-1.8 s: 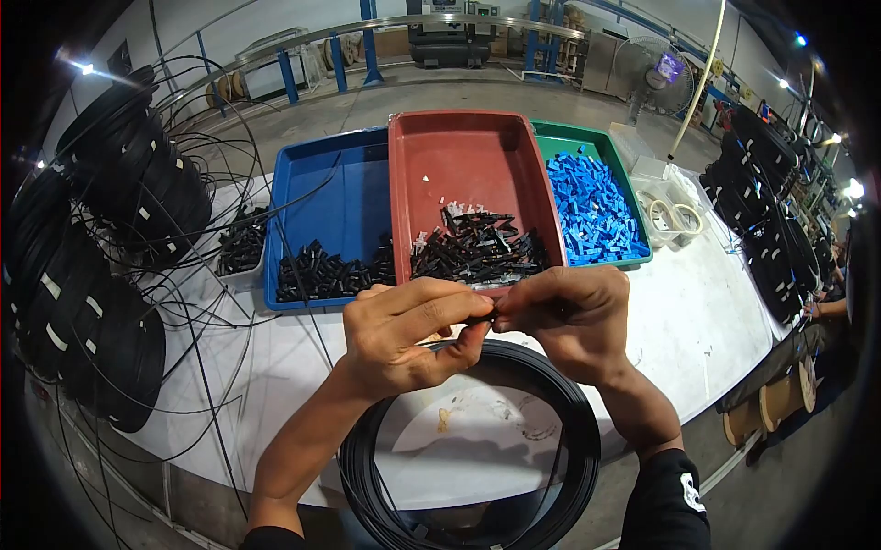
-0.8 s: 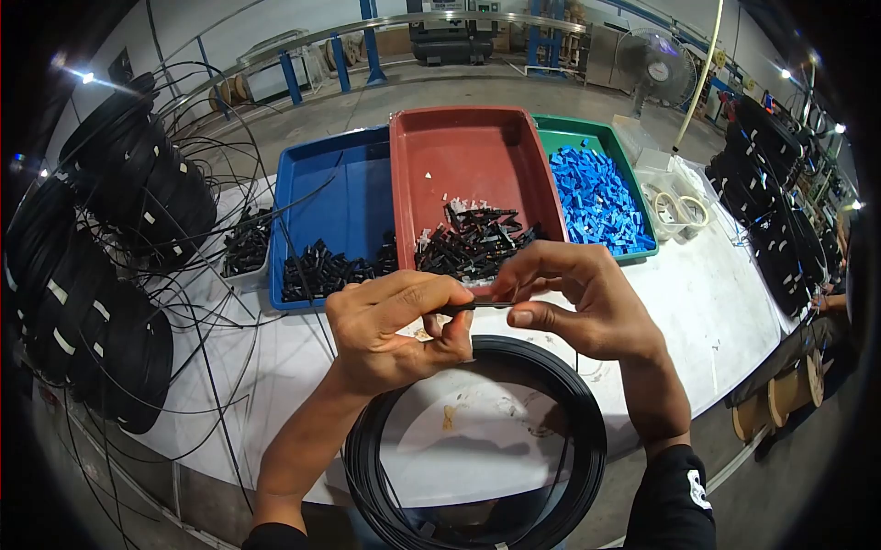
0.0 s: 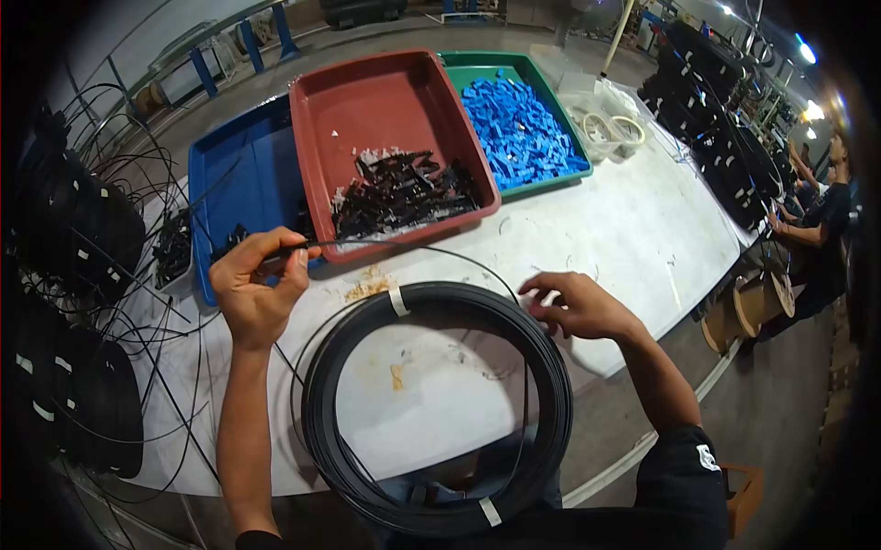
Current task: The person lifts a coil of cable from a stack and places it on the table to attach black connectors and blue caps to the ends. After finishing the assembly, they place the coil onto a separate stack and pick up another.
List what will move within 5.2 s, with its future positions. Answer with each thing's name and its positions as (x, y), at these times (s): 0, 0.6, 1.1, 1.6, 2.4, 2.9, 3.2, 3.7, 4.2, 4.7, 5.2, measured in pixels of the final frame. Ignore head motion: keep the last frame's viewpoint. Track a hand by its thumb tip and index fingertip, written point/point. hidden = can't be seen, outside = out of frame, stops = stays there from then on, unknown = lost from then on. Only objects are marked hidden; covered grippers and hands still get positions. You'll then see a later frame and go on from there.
coil of black cable: (436, 410) (434, 412) (419, 421) (414, 422) (420, 416) stops
black connector body: (293, 247) (295, 260) (316, 275) (354, 284) (353, 276) (353, 271) (360, 280) (370, 288) (366, 290) (375, 310) (380, 308)
black connector boot: hidden (526, 289) (401, 240) (366, 282) (374, 271) (380, 264) (380, 272) (387, 281) (383, 283) hidden hidden
left hand: (297, 250)/(301, 239) (309, 260)/(310, 251) (322, 277)/(321, 262) (353, 295)/(349, 275) (350, 289)/(358, 277) (337, 283)/(331, 253) (359, 290)/(342, 255) (363, 289)/(351, 271) (354, 292)/(347, 260) (363, 322)/(358, 347) (375, 324)/(367, 329)
right hand: (531, 312)/(528, 300) (529, 307)/(525, 284) (408, 244)/(398, 225) (385, 279)/(377, 273) (399, 291)/(378, 281) (401, 262)/(390, 253) (408, 267)/(392, 262) (396, 279)/(391, 269) (407, 278)/(395, 272) (407, 306)/(399, 300) (408, 310)/(396, 302)

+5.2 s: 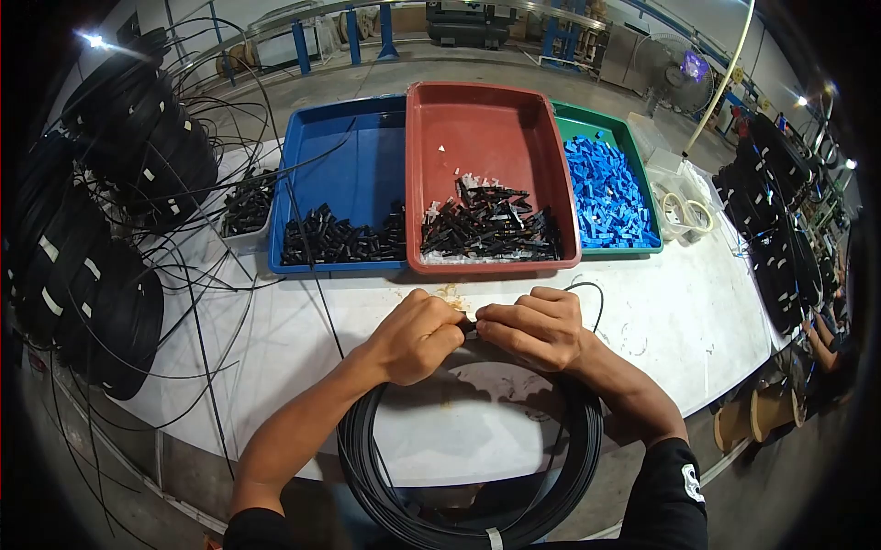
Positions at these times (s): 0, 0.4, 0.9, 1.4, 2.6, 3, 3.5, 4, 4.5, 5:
left hand: (457, 339)/(444, 342) (465, 340)/(447, 341) (464, 340)/(447, 342) (464, 327)/(453, 335) (466, 341)/(457, 341) (474, 343)/(462, 344) (464, 335)/(456, 338) (461, 346)/(454, 347) (465, 356)/(447, 360) (457, 330)/(444, 333)

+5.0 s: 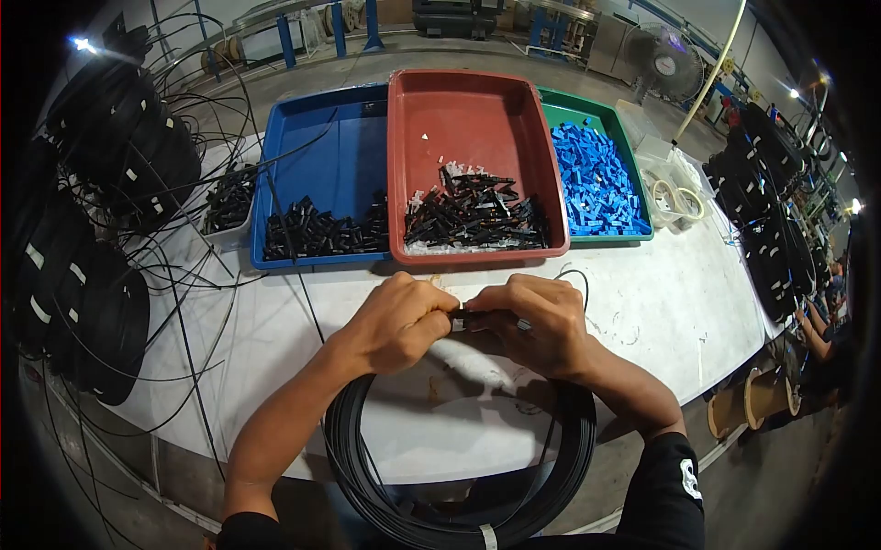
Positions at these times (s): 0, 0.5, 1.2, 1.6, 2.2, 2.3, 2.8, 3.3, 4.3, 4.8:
coil of black cable: (460, 429) (459, 428) (460, 428) (464, 429) (466, 425) (466, 423) (477, 415) (481, 418) (469, 428) (472, 446)
black connector body: (458, 315) (459, 321) (463, 326) (458, 330) (535, 236) (540, 230) (524, 252) (516, 262) (518, 224) (482, 249)
small translucent white clip: hidden hidden hidden hidden hidden hidden hidden hidden (440, 164) (465, 244)
left hand: (440, 323)/(428, 326) (450, 348)/(429, 347) (444, 352)/(436, 345) (445, 345)/(438, 344) (429, 184)/(438, 180) (435, 177)/(445, 175) (461, 158)/(463, 156) (460, 168)/(468, 159) (453, 160)/(458, 165) (447, 246)/(443, 224)
right hand: (481, 320)/(479, 302) (483, 332)/(479, 317) (484, 335)/(478, 306) (486, 340)/(471, 324) (557, 238)/(542, 228) (559, 235)/(547, 224) (544, 257)/(532, 249) (540, 262)/(527, 256) (525, 236)/(523, 218) (509, 266)/(504, 249)

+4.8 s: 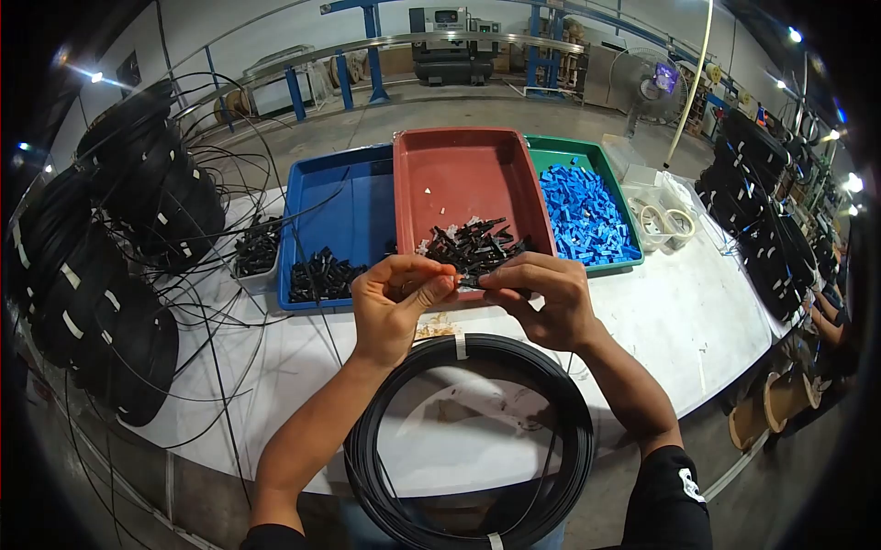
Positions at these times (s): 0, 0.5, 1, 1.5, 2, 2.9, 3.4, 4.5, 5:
coil of black cable: (469, 444) (470, 438) (469, 438) (470, 435) (470, 436) (470, 435) (471, 434) (488, 434) (487, 434)
black connector body: (469, 282) (468, 289) (469, 296) (468, 297) (472, 288) (464, 300) (465, 302) (474, 307) (492, 326)
small translucent white clip: (456, 279) (455, 287) (457, 292) (457, 293) (458, 285) (455, 297) hidden hidden hidden
left hand: (441, 282)/(437, 264) (442, 290)/(438, 277) (445, 292)/(438, 286) (445, 294)/(436, 280) (438, 288)/(439, 278) (448, 302)/(446, 288) (450, 305)/(464, 286) (453, 317)/(438, 301) (530, 247)/(527, 240)
right hand: (493, 294)/(486, 281) (491, 302)/(482, 288) (493, 308)/(481, 292) (491, 309)/(480, 295) (494, 304)/(484, 289) (490, 310)/(480, 298) (498, 313)/(487, 304) (496, 315)/(488, 303) (512, 332)/(505, 323)

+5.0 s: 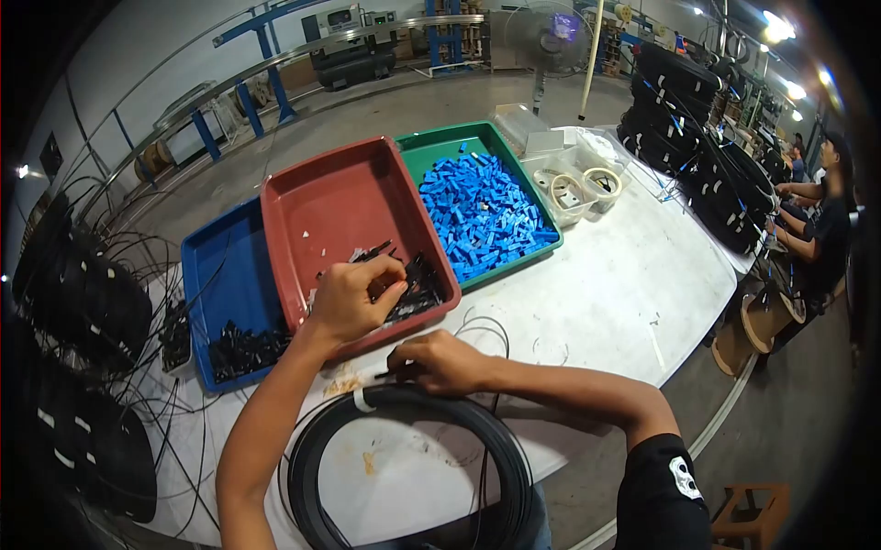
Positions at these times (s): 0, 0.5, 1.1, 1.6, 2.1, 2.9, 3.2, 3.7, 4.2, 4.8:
coil of black cable: (409, 484) (425, 453) (419, 484) (379, 520) (376, 516) (377, 503) stops
black connector body: (387, 375) (391, 376) (390, 361) (338, 370) (320, 386) (330, 389) (332, 387) (328, 392) (334, 404) (329, 406)
blue connector cap: hidden hidden (428, 175) (256, 382) (277, 390) (307, 397) (311, 387) (309, 395) (313, 405) (310, 411)
left hand: (401, 286)/(396, 279) (450, 217)/(454, 208) (442, 198)/(447, 187) (259, 388)/(244, 368) (288, 394)/(267, 382) (320, 399)/(313, 387) (322, 397)/(307, 381) (316, 402)/(310, 388) (318, 409)/(312, 394) (317, 417)/(311, 403)
right hand: (412, 375)/(400, 369) (414, 376)/(399, 367) (412, 361)/(399, 356) (363, 367)/(339, 363) (340, 391)/(324, 388) (354, 391)/(336, 386) (357, 388)/(338, 384) (353, 398)/(334, 393) (371, 407)/(334, 403) (363, 411)/(327, 406)

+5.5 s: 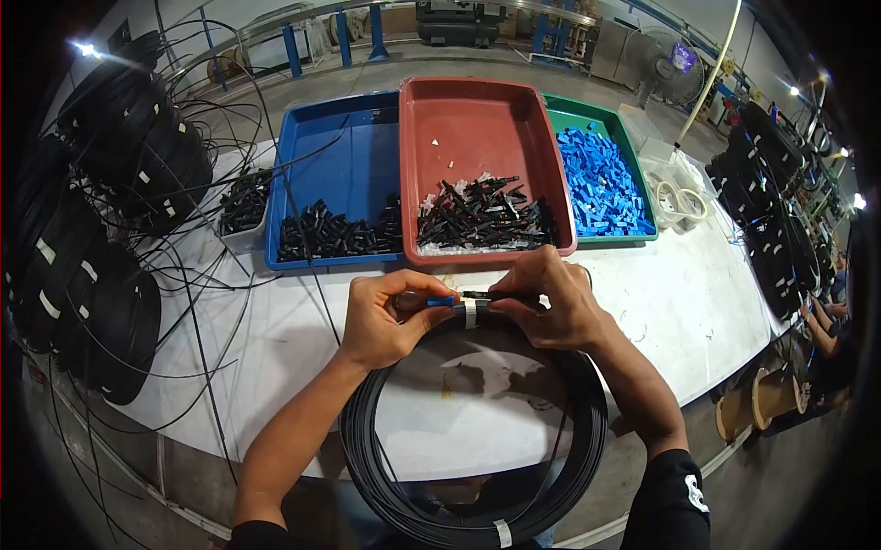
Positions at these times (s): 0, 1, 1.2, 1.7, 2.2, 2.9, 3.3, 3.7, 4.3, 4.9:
coil of black cable: (474, 426) (475, 425) (475, 426) (475, 426) (474, 422) (475, 432) (476, 425) (469, 452) (456, 527) (530, 531)
black connector body: (475, 294) (478, 313) (480, 308) (474, 324) (470, 336) (476, 274) (449, 301) hidden hidden (253, 432)
blue connector cap: (440, 301) (455, 315) (460, 315) hidden hidden (456, 277) (432, 305) hidden hidden (248, 420)
left hand: (445, 310)/(442, 292) (456, 322)/(456, 306) (457, 322)/(455, 300) (459, 336)/(440, 324) (469, 354)/(447, 346) (316, 438)/(291, 396) (428, 546)/(372, 489) (386, 547)/(353, 493) (344, 500)/(355, 494) outside/(374, 507)
right hand: (496, 305)/(515, 275) (486, 321)/(495, 283) (487, 312)/(493, 280) (501, 326)/(488, 311) (502, 340)/(491, 331) (499, 320)/(484, 257) (471, 330)/(466, 271) (462, 399)/(458, 328) outside/(379, 546) outside/(719, 478)

